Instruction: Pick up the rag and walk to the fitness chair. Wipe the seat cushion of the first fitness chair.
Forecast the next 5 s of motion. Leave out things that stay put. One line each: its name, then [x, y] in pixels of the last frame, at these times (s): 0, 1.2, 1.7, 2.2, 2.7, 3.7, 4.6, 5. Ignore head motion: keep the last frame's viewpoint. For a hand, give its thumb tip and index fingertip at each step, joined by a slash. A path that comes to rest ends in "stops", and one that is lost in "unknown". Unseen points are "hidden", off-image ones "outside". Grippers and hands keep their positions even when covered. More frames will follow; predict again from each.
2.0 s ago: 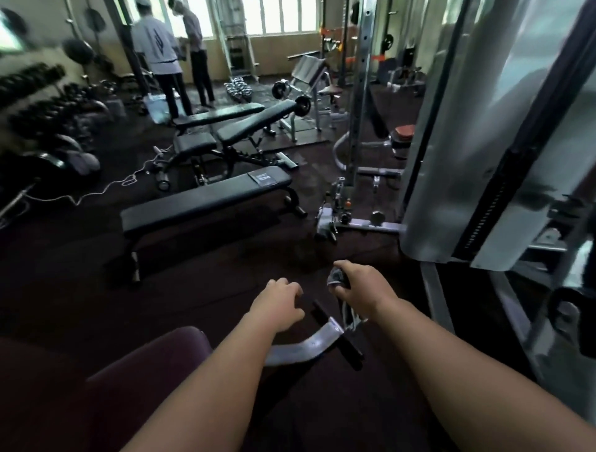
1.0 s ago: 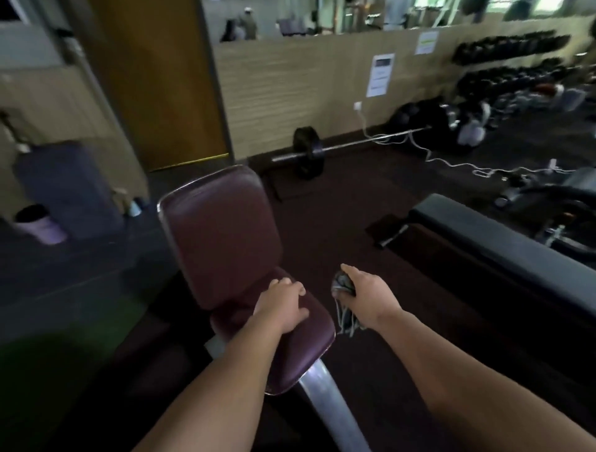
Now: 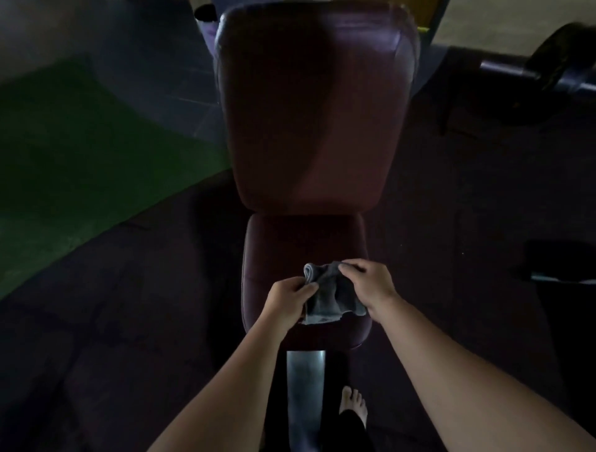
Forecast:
grey cloth rag: [332, 293] [329, 292] [329, 273] [330, 244] [332, 243] [331, 246] [338, 251] [338, 281]
left hand: [315, 285]/[319, 288] [311, 303]/[313, 282] [289, 268]/[278, 242] [289, 270]/[279, 247] stops
right hand: [338, 264]/[338, 263] [334, 292]/[329, 275] [306, 267]/[322, 240] [310, 241]/[324, 217] [311, 240]/[328, 217] [312, 244]/[325, 219] [326, 248]/[333, 224] [324, 281]/[328, 254]

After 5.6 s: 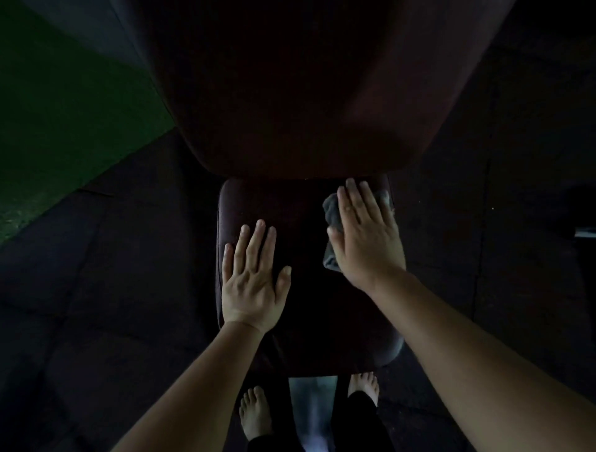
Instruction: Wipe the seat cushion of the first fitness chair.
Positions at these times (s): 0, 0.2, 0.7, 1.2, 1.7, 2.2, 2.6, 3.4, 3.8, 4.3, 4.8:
grey cloth rag: [354, 231] [330, 272] [299, 266] [282, 264] [263, 250] [254, 235] [254, 253] [259, 224] [250, 230] [245, 249] [244, 271]
left hand: [284, 266]/[267, 229] [285, 266]/[268, 229] [256, 275]/[239, 232] [242, 289]/[225, 247] [239, 295]/[222, 253] [237, 301]/[219, 258] [237, 303]/[220, 262] [236, 310]/[219, 268] [228, 339]/[216, 295] [231, 356]/[218, 311] [232, 362]/[217, 317]
right hand: [335, 223]/[349, 187] [313, 282]/[310, 248] [279, 282]/[278, 238] [265, 279]/[264, 234] [250, 264]/[234, 227] [243, 250]/[226, 217] [245, 269]/[227, 235] [240, 233]/[231, 196] [233, 236]/[225, 200] [223, 257]/[218, 219] [220, 281]/[218, 241]

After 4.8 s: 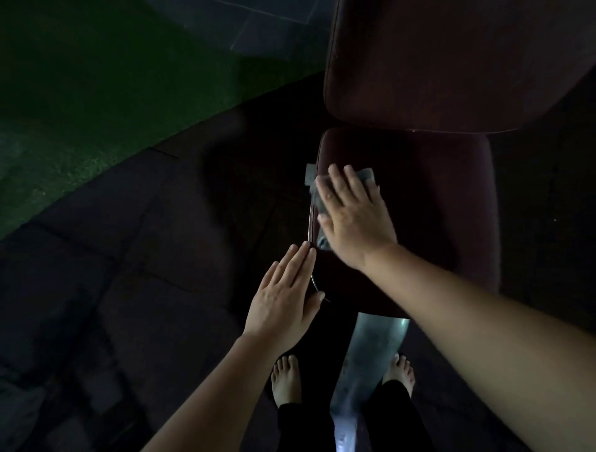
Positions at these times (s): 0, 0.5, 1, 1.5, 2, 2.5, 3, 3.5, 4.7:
grey cloth rag: [344, 207] [336, 227] [351, 247] [391, 263] [399, 226] [390, 189] [357, 169] [348, 175] [378, 266]
right hand: [320, 212]/[322, 176] [317, 233]/[318, 196] [329, 253]/[336, 212] [363, 260]/[379, 221] [376, 225]/[390, 186] [366, 188]/[382, 152] [336, 164]/[354, 133] [331, 176]/[335, 143] [358, 279]/[362, 236]

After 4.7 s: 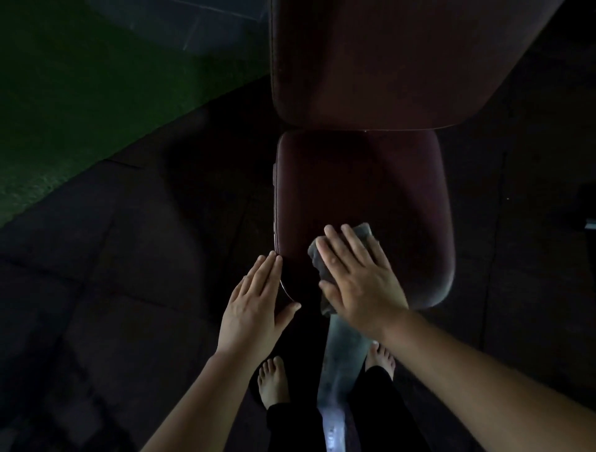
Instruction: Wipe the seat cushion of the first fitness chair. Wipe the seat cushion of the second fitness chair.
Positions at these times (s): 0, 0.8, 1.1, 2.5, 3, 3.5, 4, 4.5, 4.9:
grey cloth rag: [343, 267] [306, 162] [309, 262] outside hidden hidden outside outside outside
left hand: [296, 302]/[274, 258] [295, 300]/[275, 257] [296, 303]/[275, 260] outside outside outside outside outside outside
right hand: [325, 281]/[325, 238] [287, 159]/[296, 125] [296, 281]/[292, 238] outside unknown

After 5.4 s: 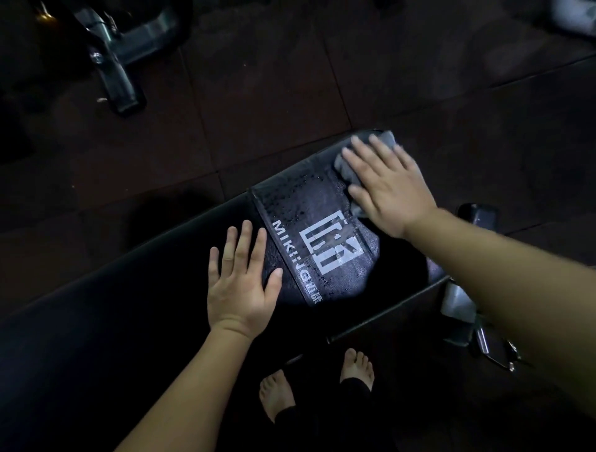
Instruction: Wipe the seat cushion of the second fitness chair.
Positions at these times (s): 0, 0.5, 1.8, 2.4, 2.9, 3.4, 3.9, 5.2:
grey cloth rag: [367, 171] [322, 215] [364, 161] [350, 206] [405, 221] [407, 202] [387, 258] [241, 258]
left hand: [274, 270]/[255, 231] [275, 268]/[255, 231] [273, 267]/[250, 231] [273, 269]/[250, 232] [274, 269]/[250, 232] [274, 268]/[251, 232] [275, 268]/[251, 230] [186, 306]/[162, 270]
right hand: [352, 186]/[349, 152] [299, 228]/[297, 190] [335, 156]/[350, 123] [328, 222]/[332, 182] [383, 233]/[391, 193] [398, 206]/[404, 170] [364, 269]/[375, 230] [214, 275]/[215, 231]

